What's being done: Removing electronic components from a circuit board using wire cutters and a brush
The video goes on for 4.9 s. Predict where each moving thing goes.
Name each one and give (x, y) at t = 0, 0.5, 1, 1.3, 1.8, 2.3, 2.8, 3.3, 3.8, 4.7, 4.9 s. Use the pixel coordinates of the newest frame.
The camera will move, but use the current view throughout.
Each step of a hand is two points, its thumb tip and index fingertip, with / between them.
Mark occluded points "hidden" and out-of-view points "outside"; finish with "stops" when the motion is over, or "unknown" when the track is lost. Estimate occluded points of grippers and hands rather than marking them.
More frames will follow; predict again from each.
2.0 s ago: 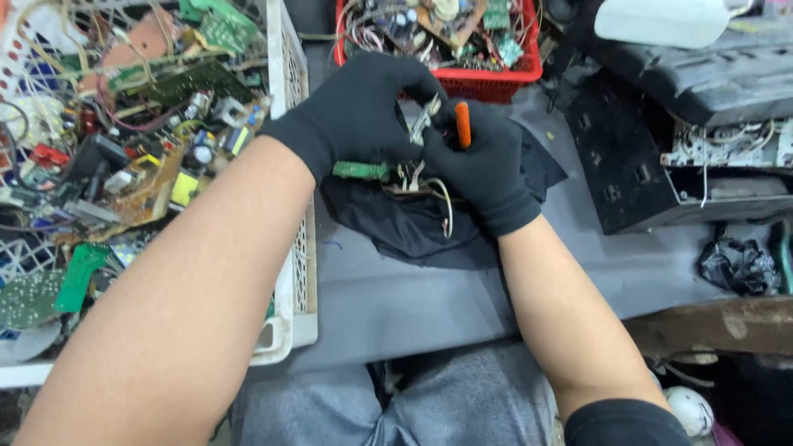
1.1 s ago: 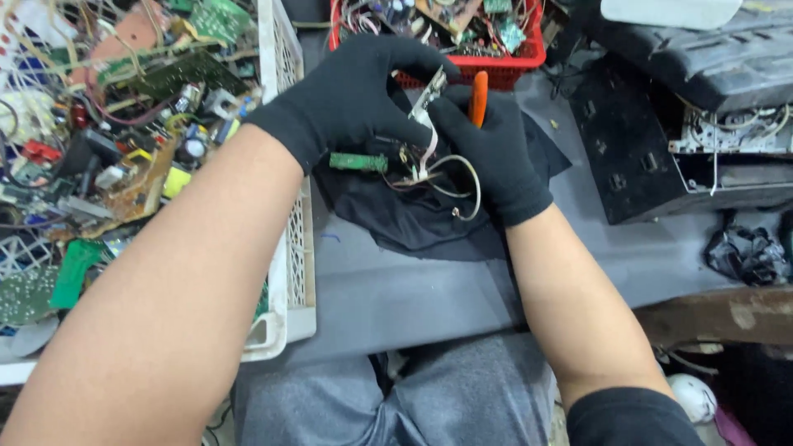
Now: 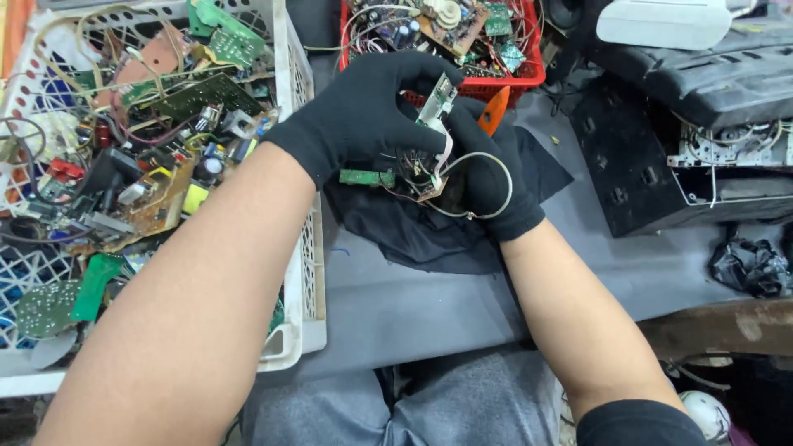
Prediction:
orange-handled wire cutters: (493, 113) (496, 109) (492, 110) (494, 108) (493, 107) (506, 105) (517, 101) (519, 100) (497, 134) (461, 128) (469, 124)
small green circuit board with metal ports: (437, 100) (436, 105) (434, 104) (434, 100) (434, 93) (410, 55) (426, 79) (433, 88) stops
brown circuit board with wire bundle: (429, 188) (424, 189) (426, 187) (428, 187) (428, 181) (425, 138) (429, 160) (431, 163) stops
left hand: (443, 144)/(460, 82) (434, 149)/(457, 89) (434, 145)/(457, 87) (435, 143)/(459, 83) (437, 138)/(455, 72) (425, 97)/(416, 21) (428, 118)/(449, 54) (426, 133)/(454, 55) (427, 121)/(451, 53) (428, 153)/(457, 63) (433, 130)/(457, 61)
right hand: (451, 109)/(438, 117) (459, 103)/(458, 132) (442, 106)/(440, 131) (450, 108)/(440, 122) (451, 103)/(446, 125) (469, 107)/(454, 119) (479, 95)/(458, 95) (480, 87)/(462, 86) (457, 108)/(458, 98) (429, 126)/(426, 119) (437, 120)/(422, 111)

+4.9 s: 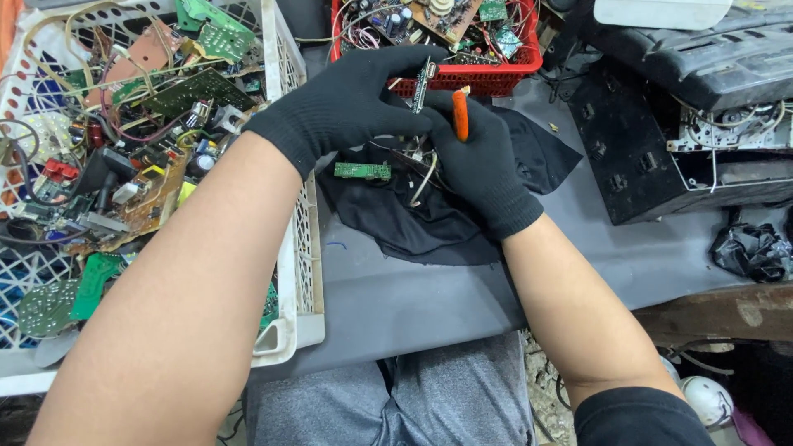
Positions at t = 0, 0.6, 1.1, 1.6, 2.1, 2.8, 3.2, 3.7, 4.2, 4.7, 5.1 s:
orange-handled wire cutters: (461, 116) (462, 115) (462, 118) (448, 135) (441, 143) (438, 144) (442, 141) (453, 140) (448, 141) (452, 138) (466, 122)
small green circuit board with metal ports: (423, 87) (424, 98) (425, 88) (421, 105) (423, 115) (420, 108) (416, 105) (420, 114) (414, 108) (413, 105) (415, 100)
left hand: (425, 124)/(447, 52) (422, 141)/(446, 61) (442, 107)/(439, 55) (426, 151)/(441, 82) (433, 158)/(457, 99) (408, 138)/(438, 100) (409, 135)/(434, 99) (407, 147)/(439, 113) (404, 148)/(427, 108) (411, 134)/(428, 102) (413, 139)/(430, 97)
right hand: (428, 113)/(414, 104) (429, 120)/(423, 129) (429, 120)/(421, 121) (429, 134)/(431, 142) (425, 143)/(438, 151) (437, 143)/(421, 127) (435, 140)/(416, 125) (430, 137)/(424, 131) (431, 138)/(418, 132) (422, 128)/(418, 136) (424, 123)/(426, 123)

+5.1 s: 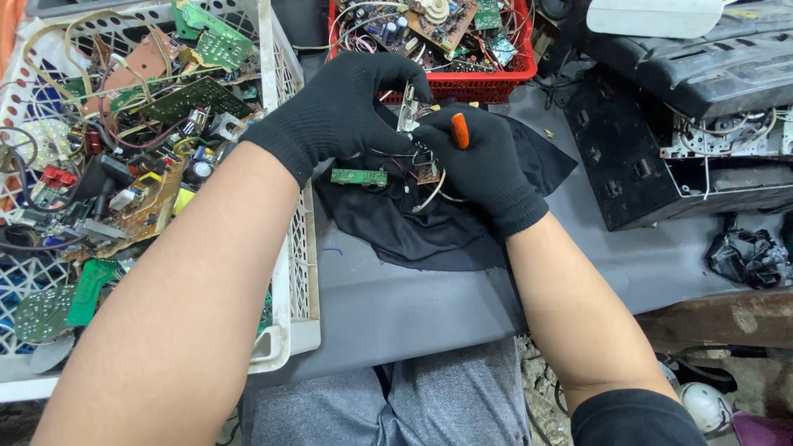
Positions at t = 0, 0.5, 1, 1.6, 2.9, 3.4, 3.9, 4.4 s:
orange-handled wire cutters: (460, 130) (470, 123) (482, 122) (460, 144) (491, 121) (487, 126) (484, 128) (479, 126)
small green circuit board with metal ports: (408, 108) (405, 101) (406, 98) (411, 81) (403, 71) (403, 97) hidden hidden
brown circuit board with wire bundle: (428, 172) (433, 169) (437, 161) (413, 193) stops
left hand: (407, 146)/(422, 105) (406, 145)/(421, 98) (408, 142)/(434, 78) (429, 100)/(434, 73) (408, 90)/(429, 49) (407, 111)/(429, 98) (429, 119)/(427, 120) (425, 108)/(405, 131)
right hand: (417, 130)/(419, 130) (428, 122)/(423, 127) (446, 106)/(440, 97) (418, 131)/(424, 104) (446, 108)/(447, 96) (444, 109)/(448, 92) (444, 110)/(446, 94) (434, 111)/(435, 100)

